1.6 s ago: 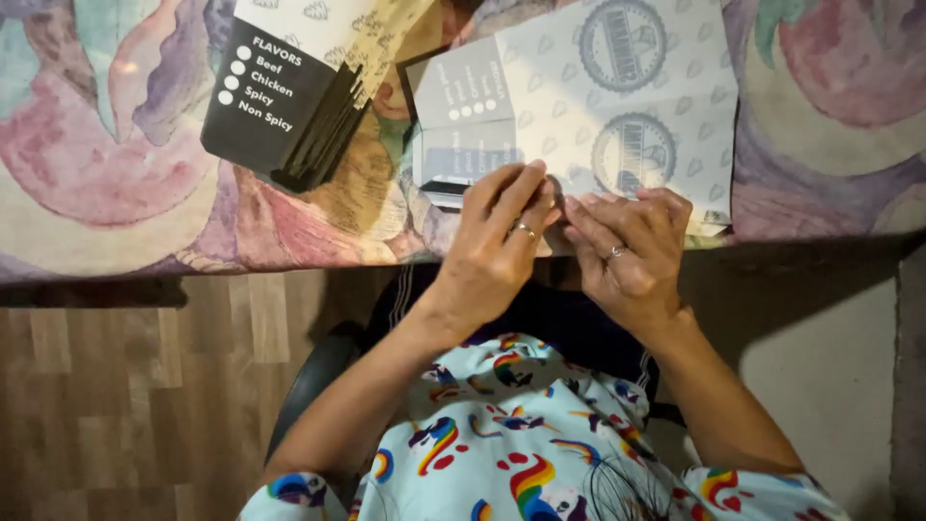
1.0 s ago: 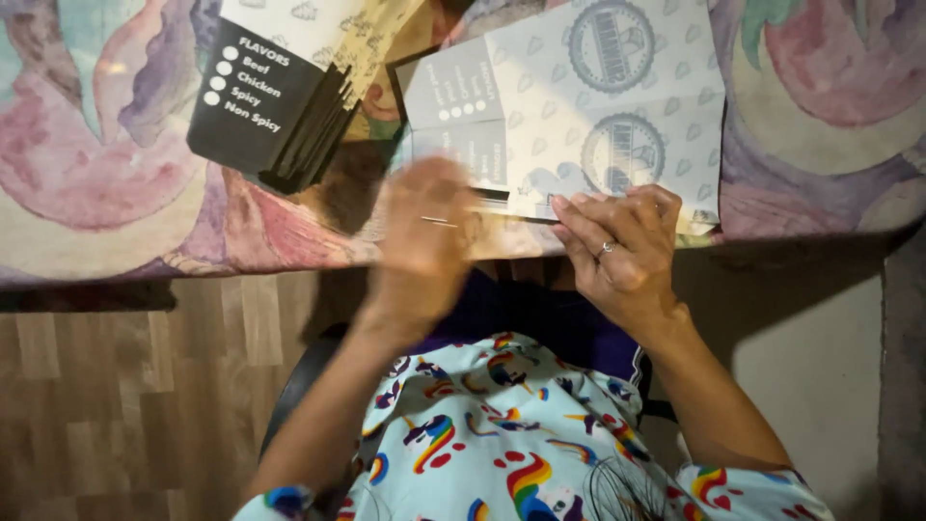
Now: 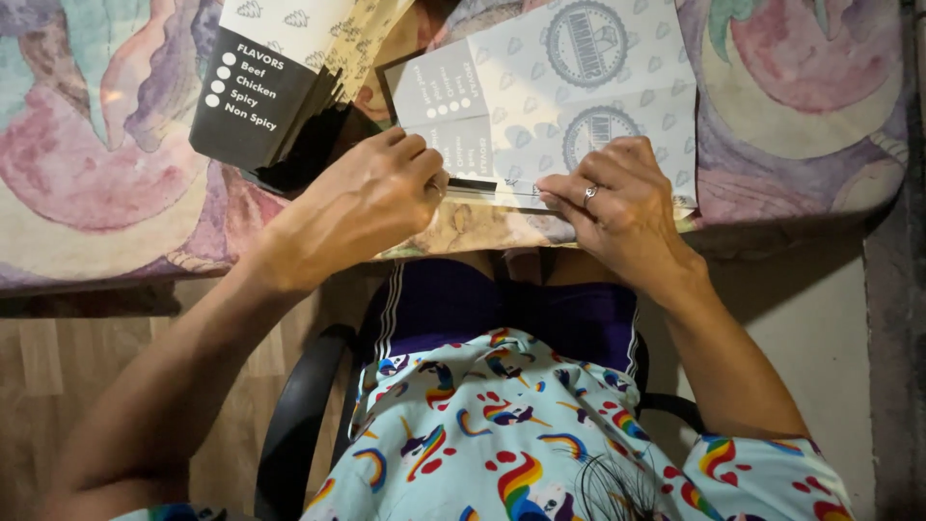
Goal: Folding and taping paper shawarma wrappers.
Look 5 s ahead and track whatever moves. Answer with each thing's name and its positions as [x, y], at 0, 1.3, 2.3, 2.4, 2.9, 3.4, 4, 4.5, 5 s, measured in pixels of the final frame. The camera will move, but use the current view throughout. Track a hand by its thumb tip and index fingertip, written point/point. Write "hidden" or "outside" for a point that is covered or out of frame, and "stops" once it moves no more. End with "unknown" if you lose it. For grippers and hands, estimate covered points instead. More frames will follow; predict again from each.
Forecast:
printed paper shawarma wrapper: [547, 116] [568, 66] [550, 108] [550, 107] [545, 140] [551, 133] [550, 143] stops
left hand: [419, 174]/[414, 196] [523, 229]/[501, 193] [529, 225]/[504, 167] [529, 223]/[504, 167] [533, 229]/[502, 196] [537, 229]/[502, 177] [488, 201]/[487, 183] [456, 156]/[456, 162] [460, 154]/[451, 167]
right hand: [537, 187]/[544, 187] [555, 158]/[564, 174] [514, 8]/[516, 3] [517, 7]/[522, 5] [501, 158]/[514, 166] [513, 157]/[525, 161] [508, 168]/[518, 175] [561, 182]/[556, 186] [633, 201]/[629, 200]

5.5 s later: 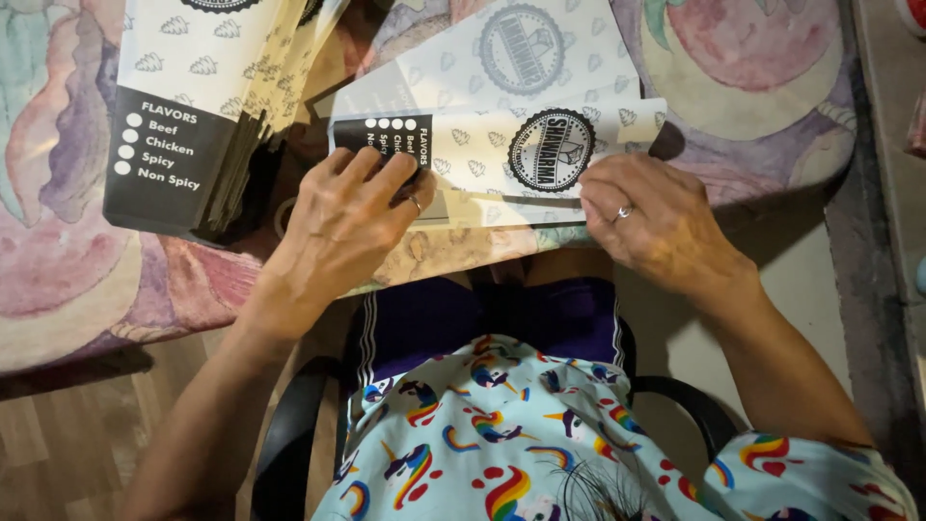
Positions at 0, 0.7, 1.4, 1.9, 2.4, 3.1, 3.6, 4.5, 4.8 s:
small round jar: [300, 221] [300, 221] [300, 221] [263, 237] [396, 181] [604, 94] [609, 93] [620, 92] [644, 92]
left hand: [411, 184]/[405, 201] [416, 183]/[439, 185] [522, 280]/[510, 186] [482, 260]/[495, 211] [464, 238]/[504, 193] [490, 262]/[509, 189] [465, 237]/[508, 190] [477, 242]/[507, 187] [458, 234]/[506, 190]
right hand: [580, 200]/[583, 191] [612, 209]/[611, 202] [592, 229]/[575, 209] [287, 261]/[286, 240] [422, 155]/[410, 134] [599, 119]/[601, 101] [466, 122]/[439, 109] [620, 119]/[621, 98] [405, 127]/[380, 124]

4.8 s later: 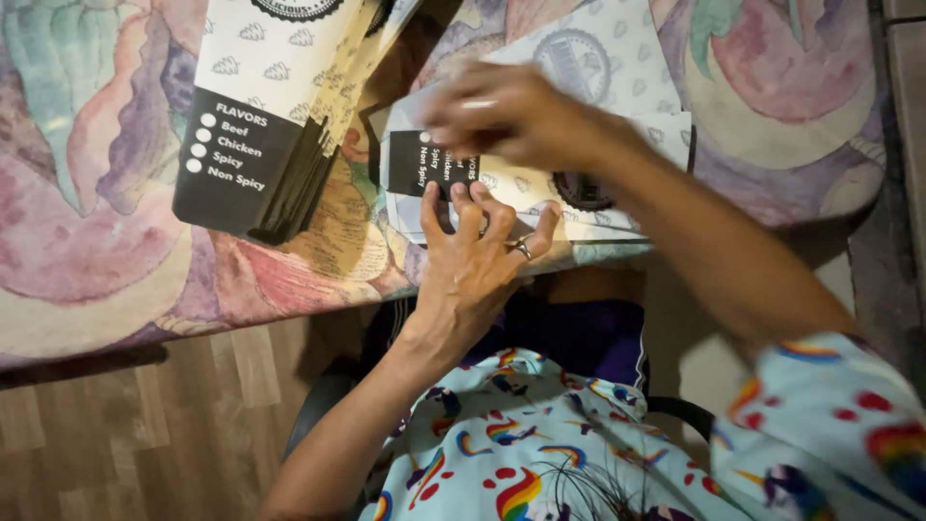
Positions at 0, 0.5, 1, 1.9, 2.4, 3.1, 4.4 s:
printed paper shawarma wrapper: [538, 179] [541, 166] [553, 166] [343, 32] [264, 64] [245, 101] [245, 101]
printed paper shawarma wrapper: [572, 72] [572, 72] [572, 72] [572, 72] [572, 72] [556, 159] [553, 158]
small round jar: [694, 118] [729, 120] [743, 201] [753, 113] [769, 110] stops
left hand: [498, 244]/[552, 205] [530, 277]/[557, 201] [500, 234]/[564, 200] [274, 57]/[188, 7] [323, 151]/[201, 65] [496, 252]/[479, 220] [496, 241]/[482, 230]
right hand: [458, 139]/[436, 135] [711, 135]/[723, 122] [728, 204]/[744, 196] [733, 112]/[743, 89] [747, 125]/[766, 95] [591, 239]/[597, 215] [596, 235]/[593, 217]

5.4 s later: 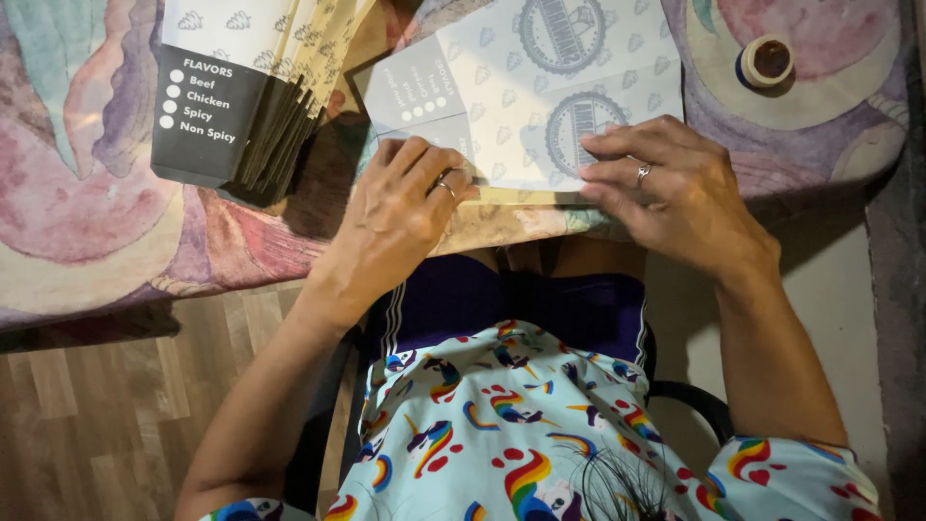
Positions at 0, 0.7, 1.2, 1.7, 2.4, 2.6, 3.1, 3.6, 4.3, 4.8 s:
left hand: [476, 180]/[465, 178] [466, 179]/[462, 181] [438, 193]/[418, 190] [413, 197]/[405, 185] [406, 181]/[396, 183] [409, 181]/[397, 184] [406, 175]/[384, 180] [400, 170]/[382, 178] [399, 169]/[383, 167] [437, 222]/[441, 185]
right hand: [579, 190]/[583, 173] [519, 194]/[527, 192] [494, 185]/[498, 196] [486, 182]/[496, 191] [481, 188]/[496, 190] [482, 188]/[495, 194] [486, 177]/[501, 185] [488, 177]/[493, 172] [493, 180]/[489, 171] [503, 178]/[511, 175]

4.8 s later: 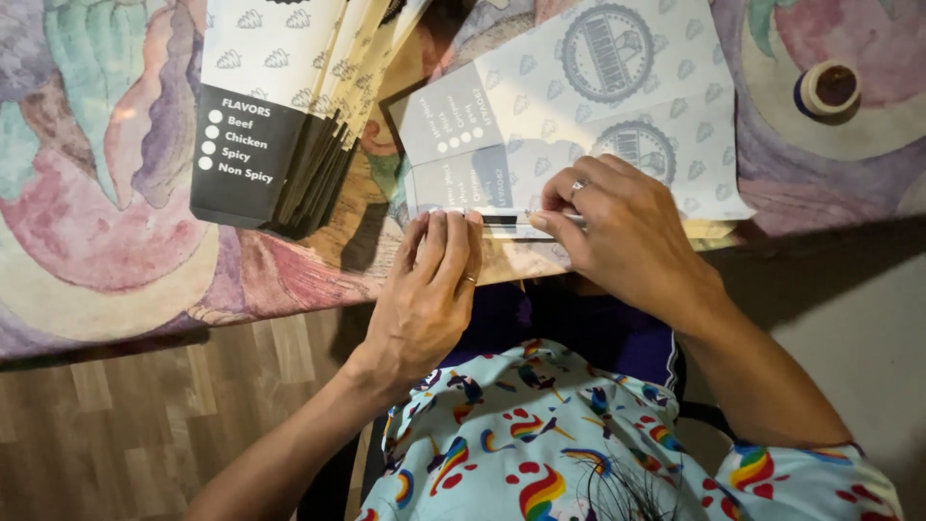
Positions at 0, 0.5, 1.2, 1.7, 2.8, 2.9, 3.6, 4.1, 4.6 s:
small round jar: [829, 88] [829, 88] [829, 88] [829, 88] [829, 88] [829, 88] [830, 90] [749, 224] [739, 224]
left hand: [474, 260]/[478, 222] [532, 301]/[526, 220] [522, 309]/[542, 220] [512, 301]/[592, 221] [511, 279]/[601, 220] [499, 265]/[602, 219] [505, 263]/[606, 218] [465, 235]/[602, 214] [479, 238]/[602, 212]
right hand: [541, 214]/[551, 211] [589, 214]/[594, 211] [632, 224]/[639, 217] [637, 214]/[645, 212] [673, 209]/[707, 207] [677, 211]/[711, 203] [793, 96]/[819, 90] [714, 242]/[738, 220] [711, 241]/[732, 223]

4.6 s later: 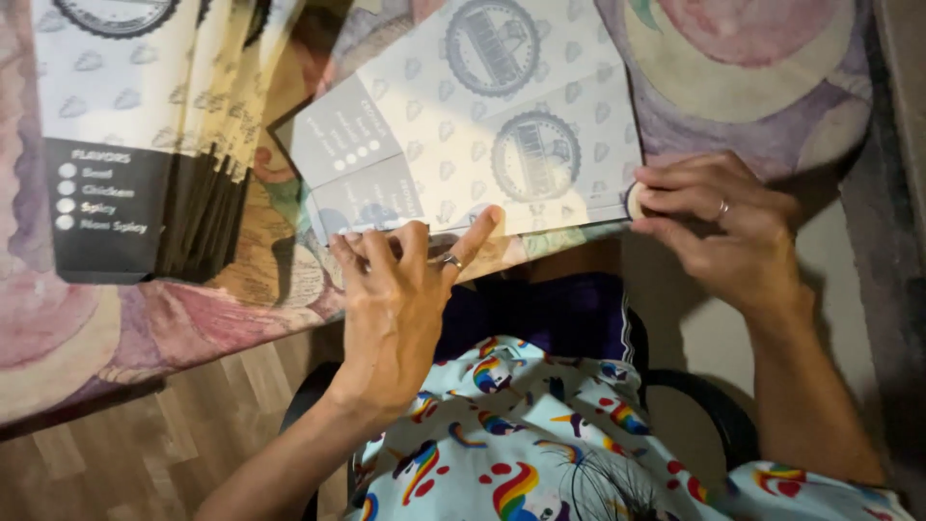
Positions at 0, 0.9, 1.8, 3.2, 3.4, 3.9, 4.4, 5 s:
printed paper shawarma wrapper: [475, 133] [470, 137] [462, 138] [458, 150] [460, 146] [464, 148] [456, 149] [456, 149]
small round jar: [641, 201] [629, 208] [517, 222] hidden hidden hidden hidden hidden
left hand: [385, 253]/[499, 211] [389, 254]/[498, 208] [438, 273]/[407, 228] [390, 260]/[382, 234] [307, 261]/[291, 240] [307, 259]/[291, 237] [289, 273]/[277, 239] [340, 244]/[342, 255]
right hand: [616, 222]/[629, 203] [607, 220]/[623, 209] [510, 248]/[517, 222] [474, 243]/[468, 227] [470, 243]/[463, 226] [470, 244]/[464, 227] [465, 239]/[461, 228] [460, 228]/[470, 228]

